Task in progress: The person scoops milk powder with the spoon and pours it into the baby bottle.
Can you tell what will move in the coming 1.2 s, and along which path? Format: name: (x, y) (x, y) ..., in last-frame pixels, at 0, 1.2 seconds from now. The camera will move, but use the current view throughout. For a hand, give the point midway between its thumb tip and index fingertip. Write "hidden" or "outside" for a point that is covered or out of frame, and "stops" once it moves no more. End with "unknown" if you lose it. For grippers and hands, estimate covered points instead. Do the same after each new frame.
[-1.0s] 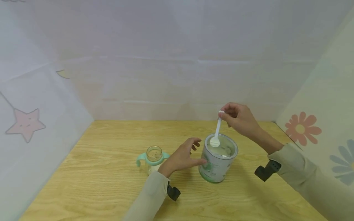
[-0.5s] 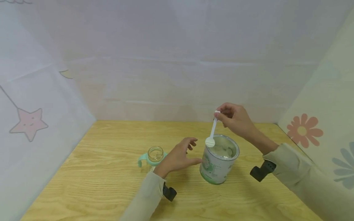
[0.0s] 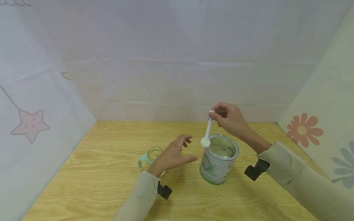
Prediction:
white plastic measuring spoon: (208, 130) (196, 130)
left hand: (198, 147) (178, 143)
right hand: (214, 115) (201, 115)

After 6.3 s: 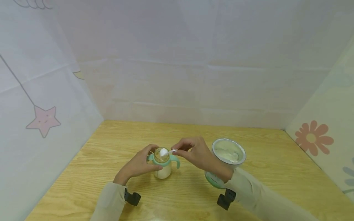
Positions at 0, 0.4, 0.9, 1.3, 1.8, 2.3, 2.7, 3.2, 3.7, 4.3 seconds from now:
white plastic measuring spoon: (168, 152) (167, 153) (166, 153) (167, 155) (167, 151) (171, 147) (181, 144) (191, 141) (200, 140) (211, 139)
left hand: (164, 158) (165, 158) (165, 159) (165, 158) (164, 156) (168, 153) (173, 152) (178, 150) (184, 150) (193, 150)
right hand: (176, 153) (176, 157) (174, 157) (175, 156) (174, 151) (179, 143) (188, 136) (199, 132) (208, 131) (220, 129)

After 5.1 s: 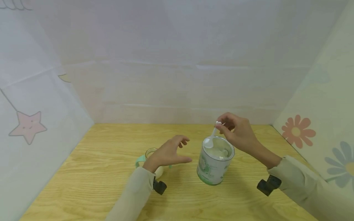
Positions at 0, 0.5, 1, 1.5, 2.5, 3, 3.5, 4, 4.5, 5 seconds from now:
white plastic measuring spoon: (212, 136) (215, 138) (215, 142) (215, 148) (216, 152) (217, 152) (218, 149) (220, 145) stops
left hand: (195, 150) (201, 152) (204, 154) (207, 156) stops
right hand: (221, 126) (223, 131) (223, 139) (223, 146) (222, 153) (222, 152) (223, 145) (226, 137) stops

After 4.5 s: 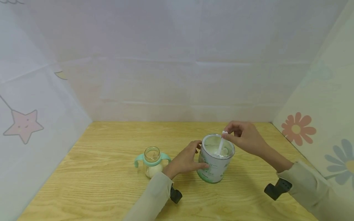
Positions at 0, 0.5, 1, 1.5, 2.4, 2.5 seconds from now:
white plastic measuring spoon: (221, 145) (222, 144) (224, 141) (223, 138) (220, 135) (219, 134)
right hand: (227, 136) (228, 135) (231, 130) (231, 126) (227, 122) (226, 121)

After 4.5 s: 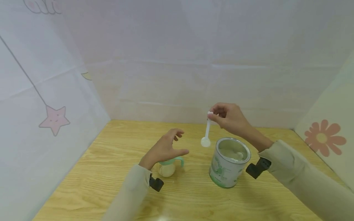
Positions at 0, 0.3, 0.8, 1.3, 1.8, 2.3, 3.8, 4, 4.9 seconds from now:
white plastic measuring spoon: (207, 131) (201, 131) (192, 133) (180, 135) (169, 138) (167, 141) (168, 149) stops
left hand: (190, 143) (184, 144) (177, 147) (170, 152) (166, 155) (166, 158) stops
right hand: (212, 117) (206, 117) (197, 120) (184, 122) (174, 128) (172, 134) (174, 150) stops

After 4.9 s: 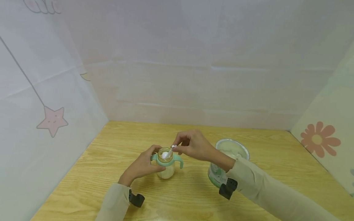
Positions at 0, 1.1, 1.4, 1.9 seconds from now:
white plastic measuring spoon: (169, 152) (174, 144) (178, 143) (194, 141)
left hand: (168, 159) (172, 153) (174, 152) (182, 150)
right hand: (176, 150) (181, 138) (184, 136) (200, 131)

